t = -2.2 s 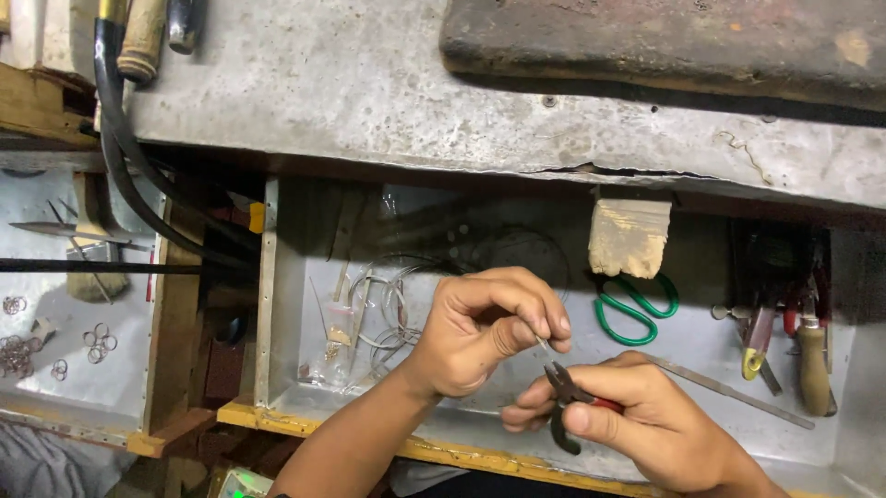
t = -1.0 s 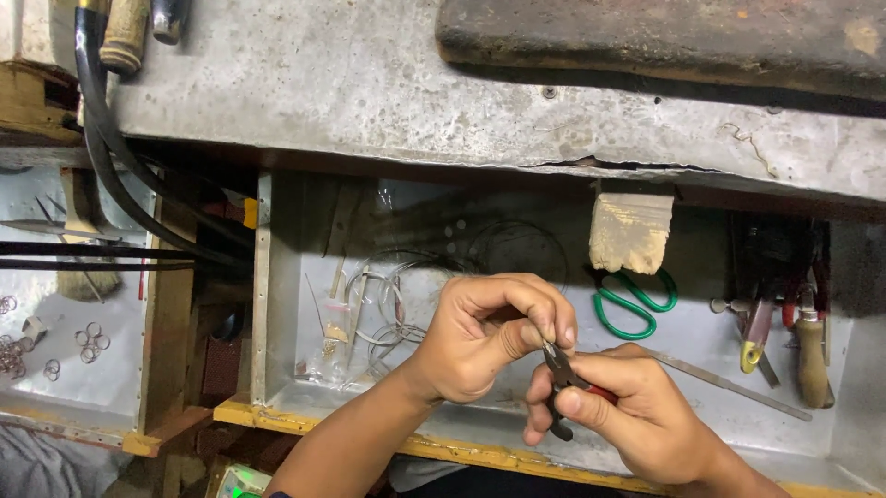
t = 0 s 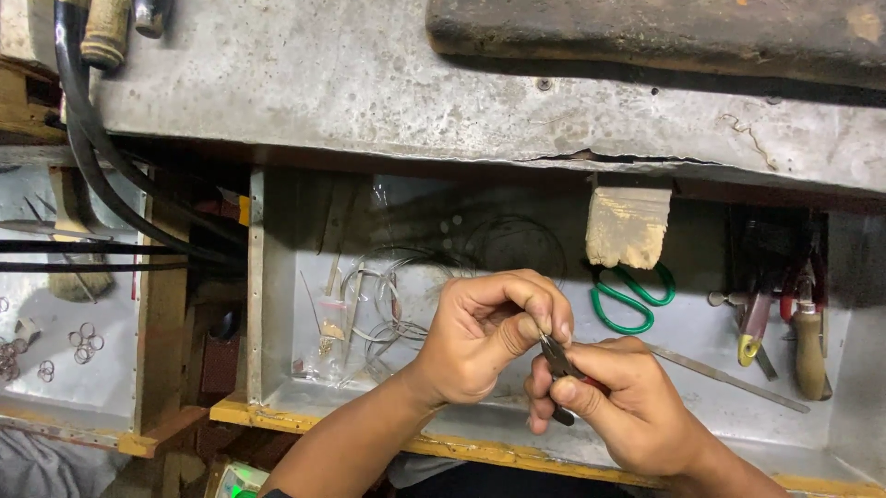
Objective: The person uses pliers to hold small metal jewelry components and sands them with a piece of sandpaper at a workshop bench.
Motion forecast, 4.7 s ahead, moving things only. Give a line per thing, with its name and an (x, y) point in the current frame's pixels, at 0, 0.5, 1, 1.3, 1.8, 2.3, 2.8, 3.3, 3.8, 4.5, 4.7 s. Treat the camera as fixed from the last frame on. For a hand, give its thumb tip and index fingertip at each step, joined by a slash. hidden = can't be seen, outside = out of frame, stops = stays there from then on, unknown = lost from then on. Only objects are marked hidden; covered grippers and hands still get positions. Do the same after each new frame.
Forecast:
pliers with red and black handles: (565, 371) (560, 369) (559, 368) (559, 371) (557, 375) (557, 374) (591, 373) (637, 357) (652, 352) (647, 350) (645, 346)
small metal jewelry piece: (543, 333) (545, 334) (544, 334) (543, 338) (543, 341) (543, 344) (555, 327) (586, 333) stops
left hand: (539, 323)/(546, 328) (538, 317)/(543, 322) (539, 319)/(543, 324) (539, 326)/(542, 329) (538, 327)/(543, 331) (539, 327)/(544, 334) (543, 318)/(548, 326) (576, 328)/(576, 338) (589, 335)/(590, 331) stops
right hand: (555, 384)/(541, 402) (550, 382)/(517, 392) (551, 382)/(532, 391) (552, 386)/(536, 400) (551, 388)/(521, 396) (552, 390)/(531, 407) (590, 384)/(553, 378) (589, 337)/(596, 330) (599, 337)/(608, 332) (597, 339)/(596, 337) (593, 339)/(598, 335)

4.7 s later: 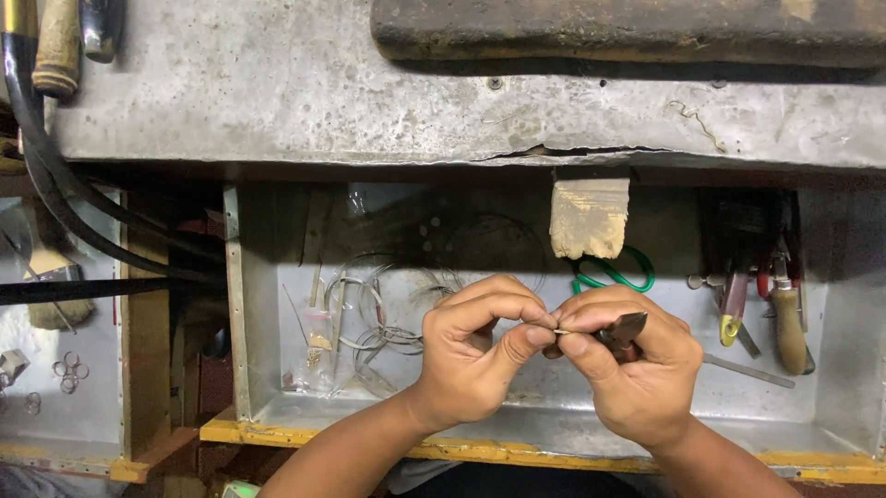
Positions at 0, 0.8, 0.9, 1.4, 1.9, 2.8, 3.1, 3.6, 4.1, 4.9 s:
pliers with red and black handles: (617, 336) (628, 309) (659, 299) stops
small metal jewelry piece: (559, 331) (544, 316) (521, 308) (536, 304) (542, 310) hidden hidden hidden hidden hidden
long metal tweezers: hidden hidden hidden outside outside outside outside (738, 226) (704, 276) (704, 276)
left hand: (550, 329)/(551, 325) (538, 315)/(541, 318) (514, 300)/(518, 299) (523, 304)/(525, 292) (531, 313)/(534, 303) (533, 308)/(535, 295) (593, 356)/(597, 353) (614, 453)/(634, 465) outside (615, 484)/(645, 472)
right hand: (564, 333)/(569, 329) (608, 321)/(582, 324) (656, 305)/(631, 287) (690, 262)/(686, 265) outside outside unknown

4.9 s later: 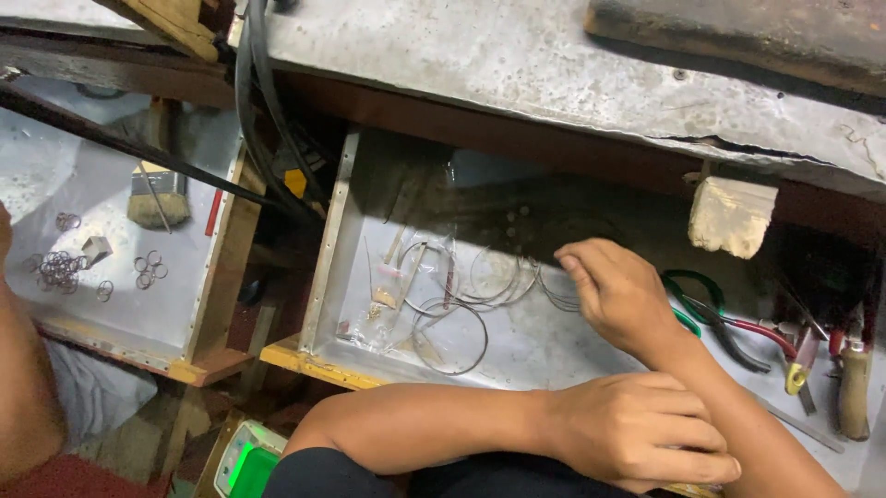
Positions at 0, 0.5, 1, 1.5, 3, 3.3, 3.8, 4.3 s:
small metal jewelry piece: hidden hidden hidden hidden (707, 328) (704, 328) (695, 322) (679, 316)
long metal tweezers: (803, 310) (803, 310) (803, 310) hidden hidden (758, 276) outside outside
left hand: (704, 472)/(734, 470) (704, 481)/(731, 474) outside/(704, 497) outside (705, 334)/(701, 321) (705, 337)/(701, 317) (689, 325)/(685, 303) (681, 325)/(685, 310)
right hand: (567, 262)/(563, 257) (525, 291)/(520, 291) (532, 295)/(546, 308) (487, 334)/(499, 338) (756, 298)/(770, 300) (760, 296)/(769, 279) outside outside/(855, 326)

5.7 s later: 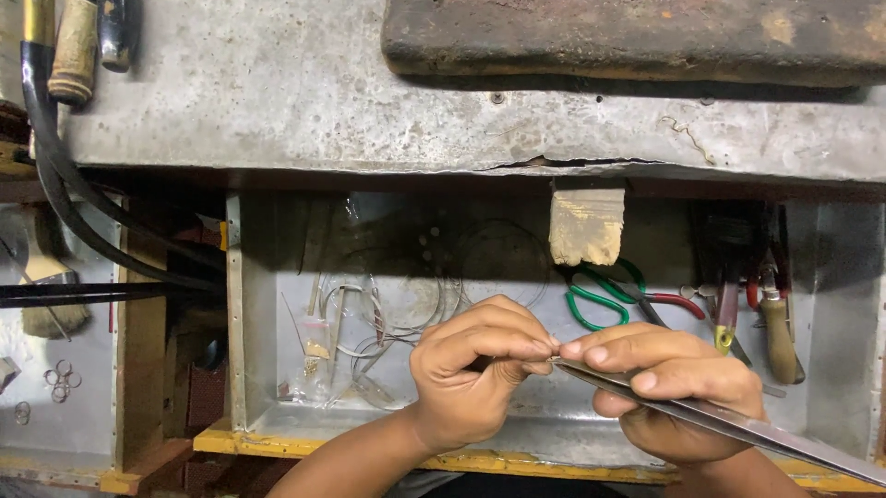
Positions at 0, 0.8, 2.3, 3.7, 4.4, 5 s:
long metal tweezers: (713, 419) (713, 423) (652, 305) hidden hidden hidden
left hand: (543, 357)/(544, 354) (542, 356)/(545, 354) (490, 295)/(494, 292) (397, 174)/(406, 139) (449, 170)/(453, 151) (449, 169)/(452, 164)
right hand: (603, 406)/(634, 388) (599, 404)/(632, 392) (663, 325)/(646, 298) (678, 248)/(676, 257) (698, 334)/(664, 301) (702, 354)/(654, 340)

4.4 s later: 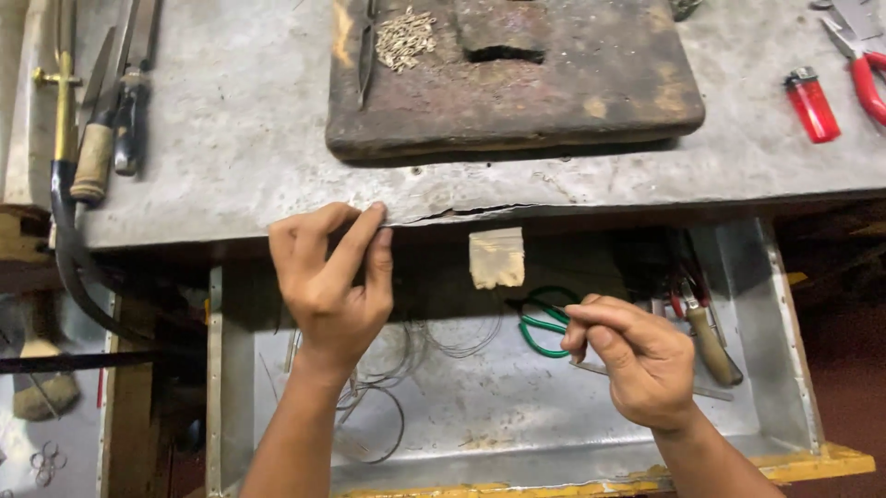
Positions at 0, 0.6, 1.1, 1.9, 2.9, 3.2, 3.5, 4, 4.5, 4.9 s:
pliers with red and black handles: (601, 324) (601, 324) (601, 324) (601, 324) (601, 324) (601, 324) (601, 324) (601, 324) (577, 310) (592, 320)
small metal jewelry piece: hidden hidden hidden (532, 359) (535, 364) (534, 363) (534, 362) (533, 355) (481, 321) (473, 328)
left hand: (382, 223)/(383, 210) (384, 223)/(384, 219) (476, 320)/(492, 311) (528, 357)/(526, 352) (535, 364)/(531, 353) (532, 365)/(533, 353) (529, 360)/(531, 356) (528, 353)/(529, 351) (473, 314)/(480, 317) (466, 322)/(470, 321)
right hand: (595, 331)/(569, 309) (593, 344)/(562, 340) (541, 356)/(533, 338) (540, 362)/(533, 359) (543, 371)/(536, 363) (543, 369)/(536, 362) (542, 369)/(534, 365) (544, 353)/(542, 353) (597, 301)/(594, 298) (624, 323)/(601, 312)

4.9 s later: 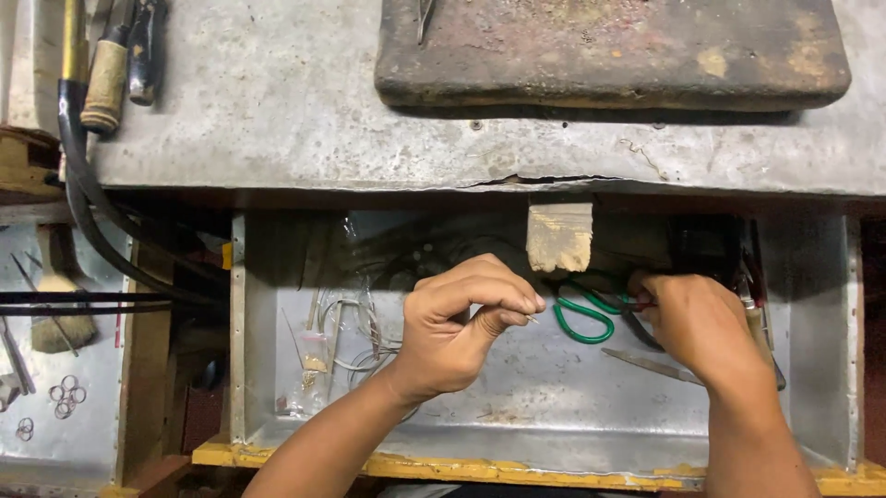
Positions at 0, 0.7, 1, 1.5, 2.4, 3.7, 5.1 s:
pliers with red and black handles: (630, 307) (574, 385) (572, 385) (573, 385) (646, 326) (619, 284) (627, 286)
small metal jewelry piece: (534, 318) (547, 343) (555, 359) (554, 360) (545, 318) hidden hidden
thin wire coil: hidden (499, 265) (499, 265) (499, 265) (499, 265) (523, 286) (513, 281)
left hand: (527, 311)/(531, 310) (537, 325)/(546, 338) (548, 338)/(556, 351) (550, 339)/(556, 352) (540, 311)/(538, 318) (495, 278)/(495, 285) (450, 252)/(465, 256)
right hand: (672, 316)/(645, 301) (563, 403)/(538, 401) (553, 400)/(522, 397) (558, 400)/(538, 403) (633, 343)/(601, 327) (584, 293)/(598, 288) (579, 310)/(599, 299)

